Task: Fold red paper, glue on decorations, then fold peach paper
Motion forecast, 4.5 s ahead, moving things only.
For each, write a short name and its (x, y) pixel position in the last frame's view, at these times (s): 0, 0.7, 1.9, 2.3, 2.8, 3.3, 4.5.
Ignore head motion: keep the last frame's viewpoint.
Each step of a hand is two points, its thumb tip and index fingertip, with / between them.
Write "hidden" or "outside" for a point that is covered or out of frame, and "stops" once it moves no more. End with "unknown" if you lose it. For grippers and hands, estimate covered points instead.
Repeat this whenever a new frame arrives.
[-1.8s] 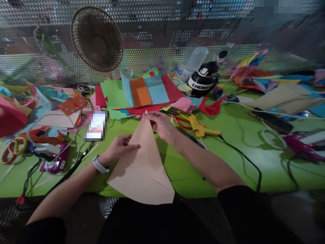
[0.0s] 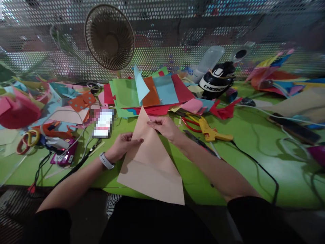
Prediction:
peach paper sheet: (150, 163) (155, 169) (148, 158) (143, 150) (148, 151) (148, 158) (151, 158)
left hand: (144, 141)/(142, 140) (144, 124)/(143, 124) (132, 112)/(132, 115) (122, 107)/(121, 111) (138, 142)/(147, 132) (138, 161)/(146, 150) (146, 154)/(151, 137)
right hand: (145, 123)/(150, 128) (140, 128)/(144, 133) (141, 134)/(146, 136) (165, 150)/(167, 153) (170, 149)/(174, 153) (178, 159)/(170, 149) (178, 165)/(164, 158)

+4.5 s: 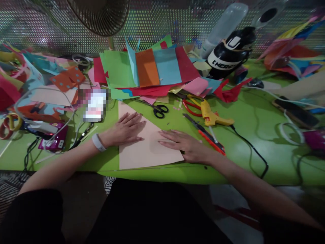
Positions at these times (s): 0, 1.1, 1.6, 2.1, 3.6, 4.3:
peach paper sheet: (145, 142) (133, 138) (131, 150) (135, 152) (141, 132) (143, 126)
left hand: (141, 139)/(146, 121) (119, 137)/(126, 133) (134, 135)/(129, 139) (157, 146)/(160, 149) (146, 131)/(150, 116) (135, 163)/(141, 137)
right hand: (172, 150)/(158, 143) (171, 167)/(157, 152) (151, 154)/(130, 145) (153, 154)/(151, 154) (155, 144)/(151, 143) (151, 130)/(152, 126)

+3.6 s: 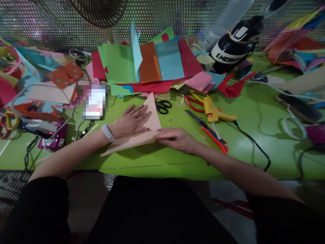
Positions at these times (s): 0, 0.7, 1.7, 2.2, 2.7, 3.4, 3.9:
peach paper sheet: (142, 129) (145, 123) (145, 124) (144, 124) (145, 123) (144, 121) (143, 120)
left hand: (148, 128)/(151, 113) (137, 161)/(143, 134) (124, 136)/(135, 127) (118, 138)/(130, 130) (121, 140)/(129, 136) (132, 148)/(146, 139) (133, 152)/(145, 139)
right hand: (158, 141)/(153, 141) (153, 127)/(154, 123) (155, 126)/(156, 116) (154, 127)/(156, 117) (154, 125)/(156, 117) stops

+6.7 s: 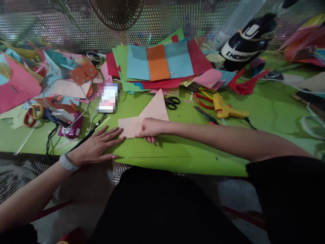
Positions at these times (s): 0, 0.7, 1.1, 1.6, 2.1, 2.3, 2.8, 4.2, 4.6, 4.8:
peach paper sheet: (150, 115) (153, 118) (155, 114) (156, 112) (152, 116) (151, 117) (157, 113) (155, 118) stops
red and black utility knife: (207, 116) (207, 116) (207, 116) (207, 116) (207, 116) (207, 116) (222, 110) (186, 112) (185, 123) (185, 124)
right hand: (135, 139)/(145, 141) (168, 129)/(180, 131) (161, 133)/(175, 134) (161, 132)/(175, 134) (162, 131)/(175, 134) (163, 130)/(175, 134) (212, 115)/(213, 116) (185, 116)/(189, 119) (182, 128)/(187, 124) (182, 128)/(186, 125)

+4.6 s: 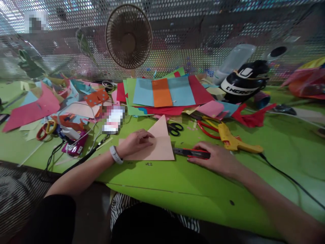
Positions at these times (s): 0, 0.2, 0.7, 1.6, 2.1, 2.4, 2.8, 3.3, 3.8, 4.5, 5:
red and black utility knife: (190, 153) (189, 154) (189, 153) (187, 153) (187, 155) (187, 156) (187, 156) (185, 154) (190, 154) (194, 157) (194, 161)
left hand: (152, 144)/(154, 139) (152, 144)/(154, 140) (153, 145)/(154, 139) (154, 152)/(162, 144) (154, 161)/(162, 148) (154, 161)/(161, 148) (154, 161)/(161, 147) (155, 160)/(162, 146) (155, 158)/(164, 145) stops
right hand: (188, 158)/(194, 153) (188, 157)/(192, 154) (190, 158)/(188, 151) (190, 157)/(187, 149) (191, 160)/(187, 151) (190, 160)/(187, 151) (191, 159)/(187, 150) (189, 159)/(186, 150) (191, 158)/(188, 149) (195, 162)/(188, 154) (196, 165)/(187, 156)

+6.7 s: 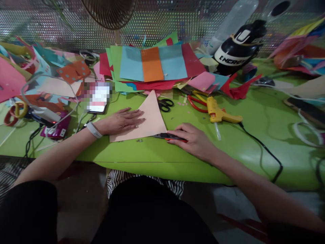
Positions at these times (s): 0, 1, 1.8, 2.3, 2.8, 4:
peach paper sheet: (146, 121) (148, 121) (148, 119) (148, 121) (144, 116) (140, 123)
red and black utility knife: (168, 136) (155, 142) (139, 142) (125, 155) (226, 122) (227, 108)
left hand: (135, 128)/(145, 121) (135, 129)/(145, 122) (135, 129)/(146, 123) (135, 130)/(146, 122) (133, 136)/(144, 109) (185, 100)/(181, 95)
right hand: (171, 141)/(166, 134) (159, 145)/(155, 138) (144, 148)/(142, 141) (133, 157)/(131, 151) (222, 126)/(223, 119) (228, 115)/(227, 106)

